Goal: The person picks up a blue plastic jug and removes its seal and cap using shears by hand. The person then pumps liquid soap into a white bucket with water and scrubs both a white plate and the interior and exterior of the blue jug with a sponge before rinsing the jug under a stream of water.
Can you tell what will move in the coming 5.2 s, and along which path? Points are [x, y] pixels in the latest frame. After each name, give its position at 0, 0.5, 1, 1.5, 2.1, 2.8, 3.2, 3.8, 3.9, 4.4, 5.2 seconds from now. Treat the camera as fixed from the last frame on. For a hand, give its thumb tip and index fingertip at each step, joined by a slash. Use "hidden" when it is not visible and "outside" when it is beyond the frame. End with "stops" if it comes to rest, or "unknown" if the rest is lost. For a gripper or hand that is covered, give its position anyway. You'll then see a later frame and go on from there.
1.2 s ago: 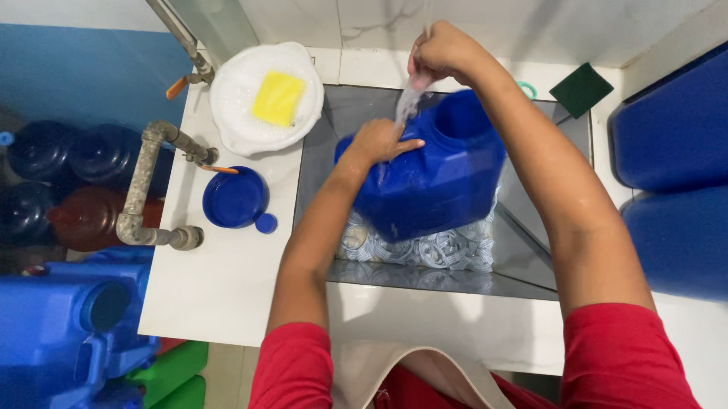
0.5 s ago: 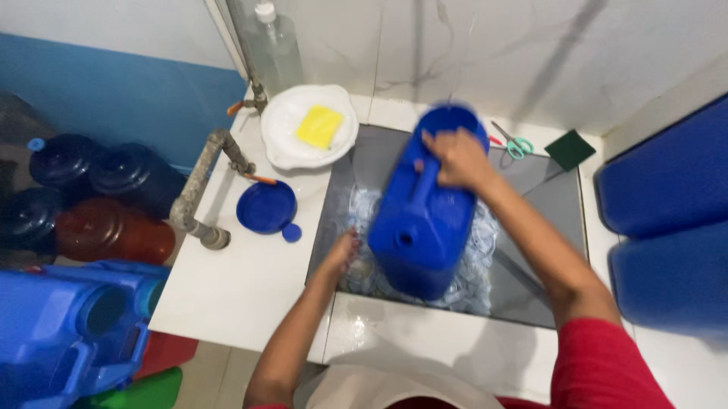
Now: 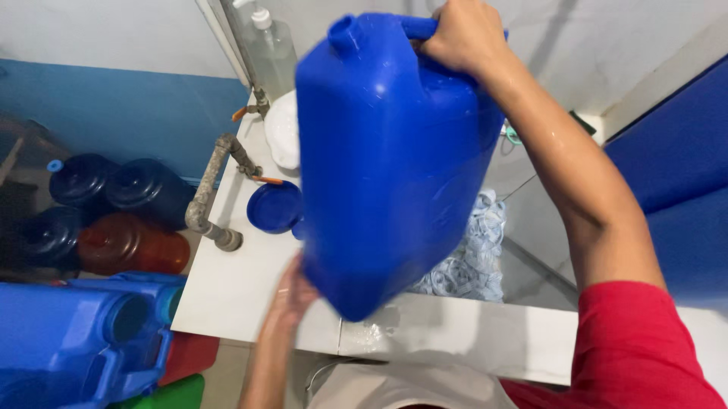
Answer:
blue plastic jug: [392, 159] [410, 156] [515, 146] [536, 155] [538, 164] [538, 162] [544, 153] [530, 169] [527, 176] [491, 213] [509, 207]
small blue cap: [298, 231] [298, 231] [298, 231] [298, 231] [298, 231] [298, 231] [298, 231] [296, 226] [296, 225] [385, 145] [429, 150]
orange valve lever: [270, 181] [270, 181] [250, 162] [235, 147] [241, 154] [248, 163] [252, 165] [258, 168] stops
left hand: [297, 249]/[322, 246] [252, 250]/[282, 241] [265, 152]/[261, 153] [226, 142]/[230, 141] [235, 148]/[225, 139] [255, 161]/[232, 146] [257, 151]/[256, 142] [293, 225]/[296, 208] [294, 228]/[297, 211] [380, 137]/[388, 137] [429, 141]/[431, 145]
right hand: [415, 38]/[439, 28] [457, 33]/[472, 27] [460, 187]/[462, 189] [458, 192]/[460, 195] [457, 195]/[459, 197] [459, 194]/[463, 194] [464, 182]/[470, 182] [493, 201]/[515, 188] [519, 199]/[544, 188] [510, 191]/[531, 175] [498, 207]/[506, 192]

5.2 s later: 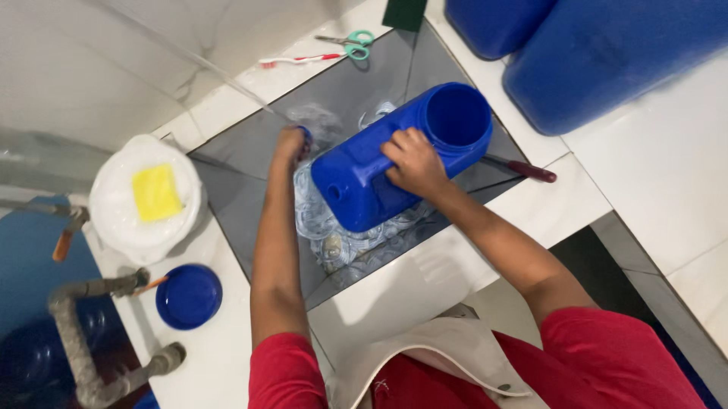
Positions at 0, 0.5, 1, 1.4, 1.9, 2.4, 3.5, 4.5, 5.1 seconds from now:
blue plastic jug: [398, 159] [391, 194] [384, 235] [378, 242] [384, 240] [389, 235] [394, 232] [379, 216] [379, 216]
small blue cap: [304, 136] [309, 204] [315, 285] [311, 284] [317, 270] [318, 280] hidden [358, 248] [358, 248]
large round blue lid: [189, 297] [189, 297] [189, 297] [189, 297] [189, 297] [189, 297] [189, 297] [272, 144] [268, 152]
left hand: [299, 125]/[304, 127] [317, 211]/[306, 224] [305, 270]/[306, 278] [302, 268]/[315, 283] [313, 262]/[313, 271] [331, 277]/[315, 274] [341, 285]/[340, 264] [240, 145]/[249, 141] [254, 142]/[255, 137]
right hand: [390, 166]/[384, 149] [373, 205]/[369, 191] [358, 266]/[351, 259] [358, 266]/[349, 260] [367, 265]/[356, 254] [377, 258]/[367, 247] [387, 248]/[377, 238] [220, 109]/[222, 119] [218, 108]/[218, 116]

